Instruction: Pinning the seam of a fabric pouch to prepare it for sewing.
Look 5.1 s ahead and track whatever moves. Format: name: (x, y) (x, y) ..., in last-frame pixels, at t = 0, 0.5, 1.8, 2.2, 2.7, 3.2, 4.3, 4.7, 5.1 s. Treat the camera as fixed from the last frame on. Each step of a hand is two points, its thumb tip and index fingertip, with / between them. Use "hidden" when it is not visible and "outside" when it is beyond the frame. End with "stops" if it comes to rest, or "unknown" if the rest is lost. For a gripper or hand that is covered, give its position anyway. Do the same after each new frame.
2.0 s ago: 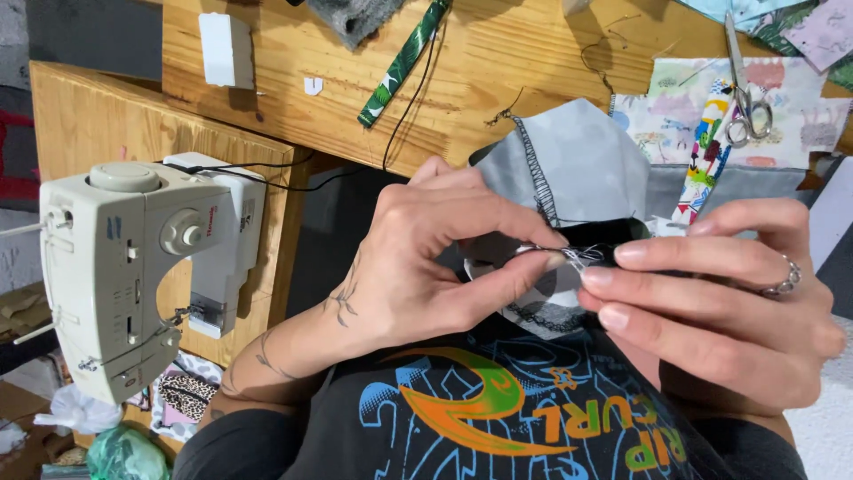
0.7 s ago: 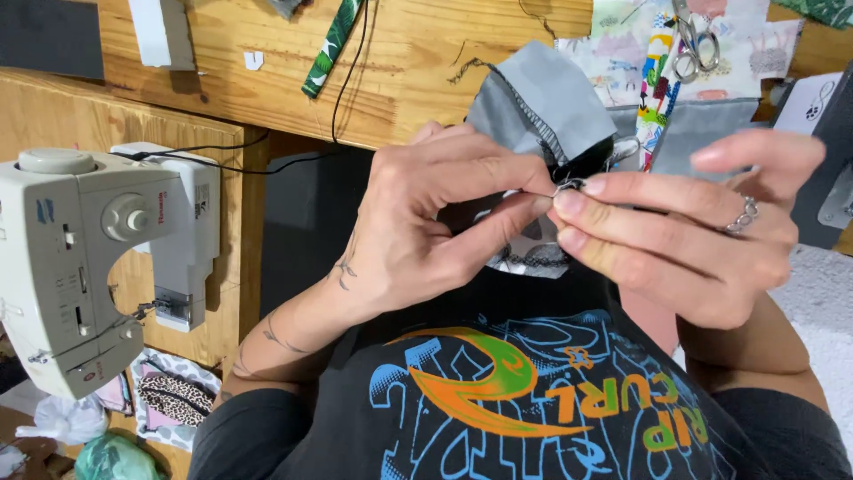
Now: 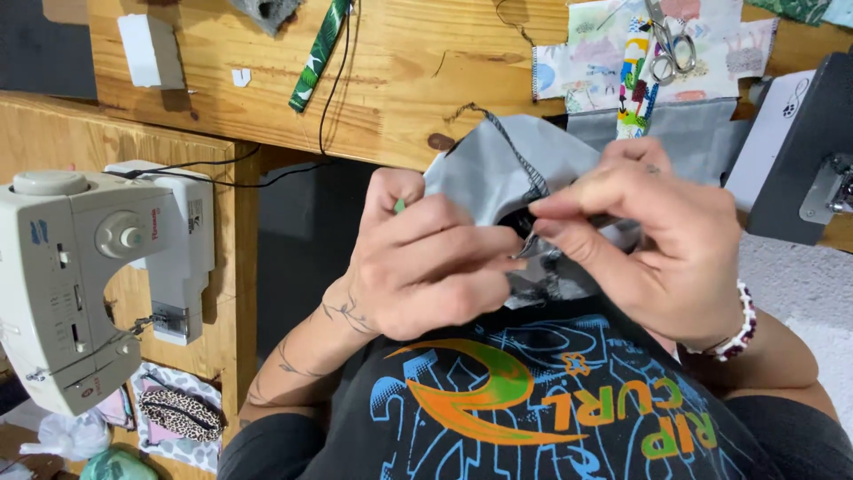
grey fabric pouch with camouflage lining: (522, 200) (505, 211) (508, 189) (514, 214) (461, 169) (446, 148) (456, 138) (425, 132) (428, 132)
left hand: (509, 256)/(506, 278) (510, 271)/(470, 308) (457, 255)/(481, 229) (488, 280)/(493, 236) (438, 172)/(442, 161) (434, 155)/(431, 138) (436, 131)/(420, 123) (406, 120)/(384, 117) (428, 156)/(434, 125)
right hand: (537, 223)/(543, 213) (532, 244)/(536, 246) (542, 250)/(583, 234) (540, 258)/(547, 246) (477, 183)/(488, 166) (460, 160)/(476, 145) (484, 144)/(490, 138) (446, 140)/(458, 137) (440, 140)/(449, 134)

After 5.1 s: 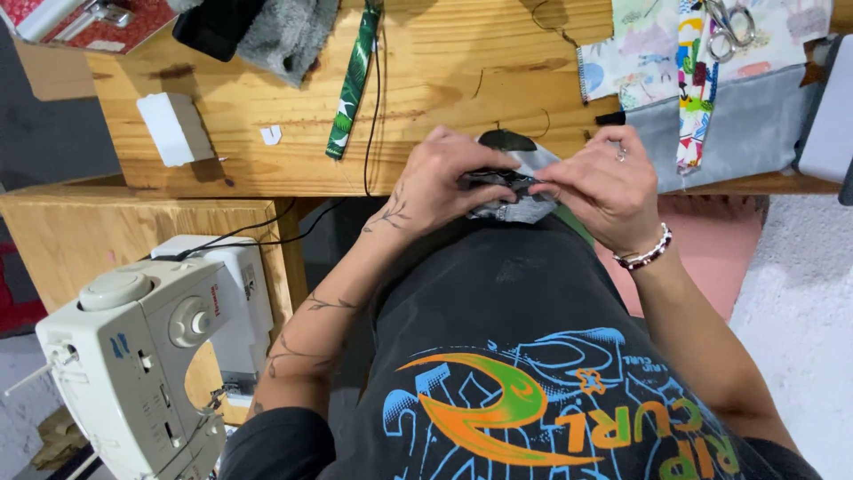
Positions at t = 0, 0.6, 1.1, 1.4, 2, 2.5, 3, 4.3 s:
grey fabric pouch with camouflage lining: (513, 177) (512, 179) (512, 183) (518, 187) (515, 232) (474, 245) (457, 266) (482, 235)
left hand: (515, 200)/(517, 168) (503, 192)/(498, 167) (506, 196)/(508, 174) (511, 193)/(518, 181) (474, 305)/(524, 265) (382, 306)/(485, 274) (365, 327)/(433, 284) (413, 343)/(475, 303)
right hand: (533, 185)/(539, 176) (529, 194)/(548, 182) (513, 194)/(523, 185) (514, 188)/(527, 182) (573, 296)/(589, 237) (541, 299)/(520, 275) (519, 293)/(507, 261) (564, 300)/(564, 271)

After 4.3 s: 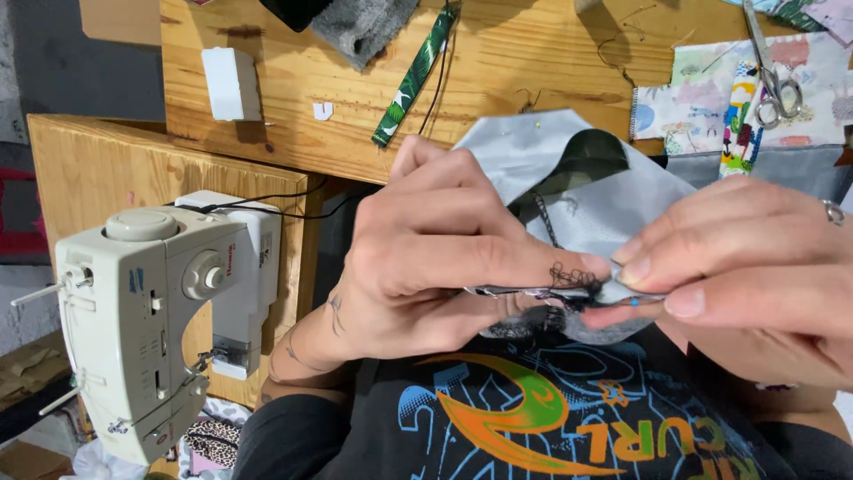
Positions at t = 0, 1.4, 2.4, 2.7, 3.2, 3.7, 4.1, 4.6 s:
grey fabric pouch with camouflage lining: (580, 220) (588, 210) (587, 208) (577, 204) (593, 228) (609, 242) stops
left hand: (538, 293)/(594, 270) (539, 258)/(590, 270) (566, 257)/(593, 243) (520, 267)/(616, 279) (568, 277)/(602, 271) (608, 282)/(609, 254) (599, 280)/(599, 261) (600, 286)/(598, 270)
right hand: (628, 306)/(635, 277) (697, 356)/(678, 281) (628, 259)/(628, 235) (662, 289)/(627, 300) (613, 338)/(642, 264) (638, 271)/(643, 240) (620, 290)/(629, 250) (632, 288)/(639, 267)

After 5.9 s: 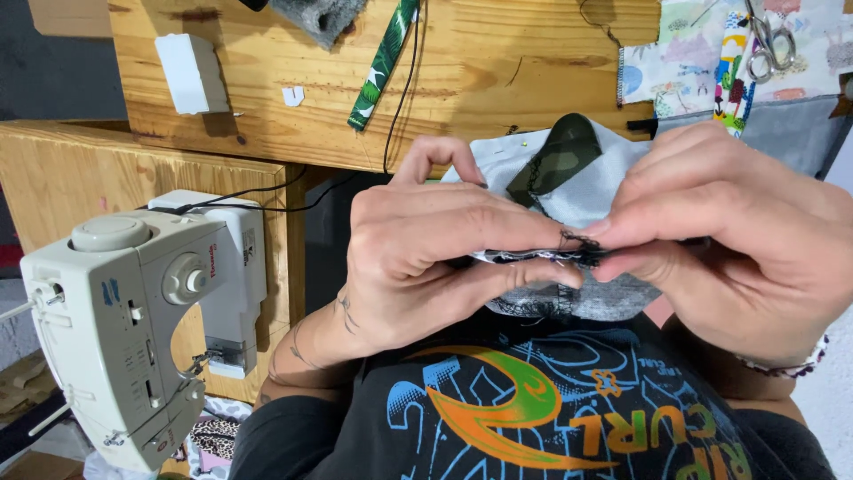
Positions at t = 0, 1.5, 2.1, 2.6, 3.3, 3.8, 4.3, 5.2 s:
grey fabric pouch with camouflage lining: (570, 216) (579, 221) (575, 222) (578, 224) (580, 224) (586, 225) (593, 223) (578, 221)
left hand: (568, 286)/(569, 241) (571, 277)/(573, 240) (565, 267)/(573, 253) (568, 283)/(567, 246) (563, 268)/(570, 239) (576, 269)/(583, 231) (568, 269)/(584, 247) (579, 250)/(583, 218)
right hand: (600, 263)/(599, 224) (599, 268)/(655, 227) (608, 265)/(616, 222) (622, 253)/(631, 224) (621, 252)/(645, 229) (634, 246)/(682, 231) (610, 288)/(672, 190) (603, 236)/(623, 215)

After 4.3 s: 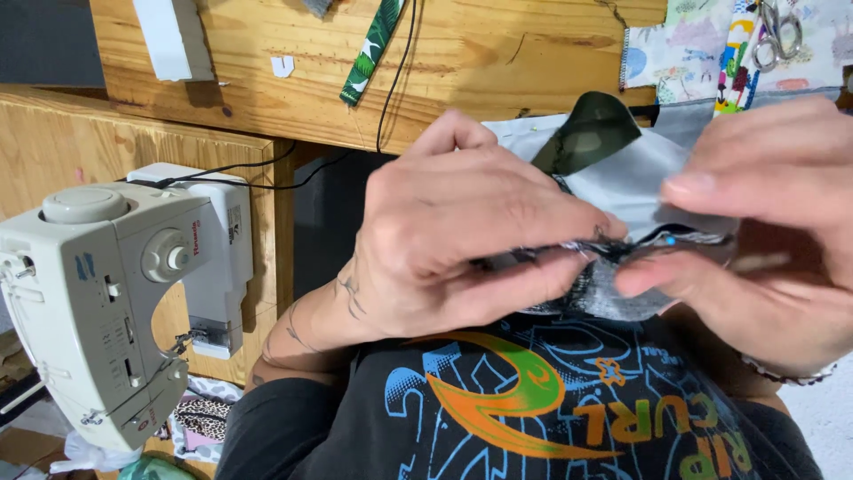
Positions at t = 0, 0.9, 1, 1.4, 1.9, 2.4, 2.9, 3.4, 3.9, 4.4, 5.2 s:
grey fabric pouch with camouflage lining: (610, 207) (593, 204) (598, 203) (598, 198) (600, 197) (634, 181) (710, 174) (772, 162) outside outside outside
left hand: (590, 255)/(606, 231) (597, 235)/(603, 200) (604, 234)/(596, 194) (602, 223)/(616, 199) (601, 224)/(602, 210) (635, 212)/(639, 184) (722, 194)/(711, 186) (766, 182)/(751, 174) outside outside outside
right hand: (619, 276)/(693, 175) (616, 222)/(639, 199) (619, 220)/(650, 190) (620, 222)/(643, 201) (610, 248)/(633, 180) (641, 185)/(664, 177) (733, 198)/(726, 180) outside outside outside outside

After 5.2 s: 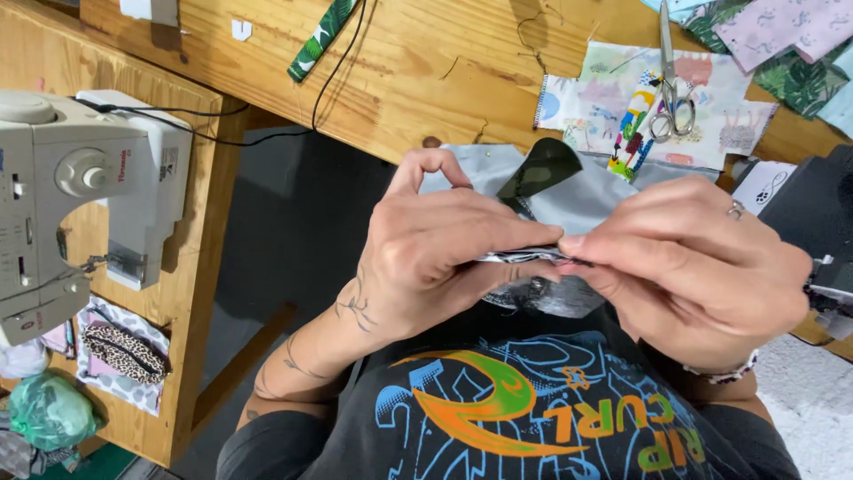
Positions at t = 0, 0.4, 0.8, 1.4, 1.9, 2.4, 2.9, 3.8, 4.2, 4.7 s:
grey fabric pouch with camouflage lining: (544, 224) (545, 244) (548, 244) (549, 243) (541, 244) (541, 251) (561, 264) (546, 266) (552, 274) (557, 275)
small sewing pin: hidden hidden hidden (576, 261) (591, 255) (642, 289) hidden hidden hidden hidden
left hand: (551, 262)/(555, 231) (548, 271)/(542, 258) (551, 269)/(555, 261) (550, 265)/(554, 258) (562, 268)/(560, 251) (526, 259)/(531, 258) (526, 304)/(540, 293) (501, 308)/(547, 305) (504, 299)/(551, 304) (521, 323)/(558, 305)
right hand: (571, 261)/(579, 240) (573, 256)/(587, 240) (566, 278)/(595, 264) (571, 267)/(589, 254) (586, 257)/(607, 241) (632, 291)/(708, 260) (625, 332)/(630, 347) (582, 373)/(585, 359) (622, 387)/(588, 365) (598, 384)/(591, 364)

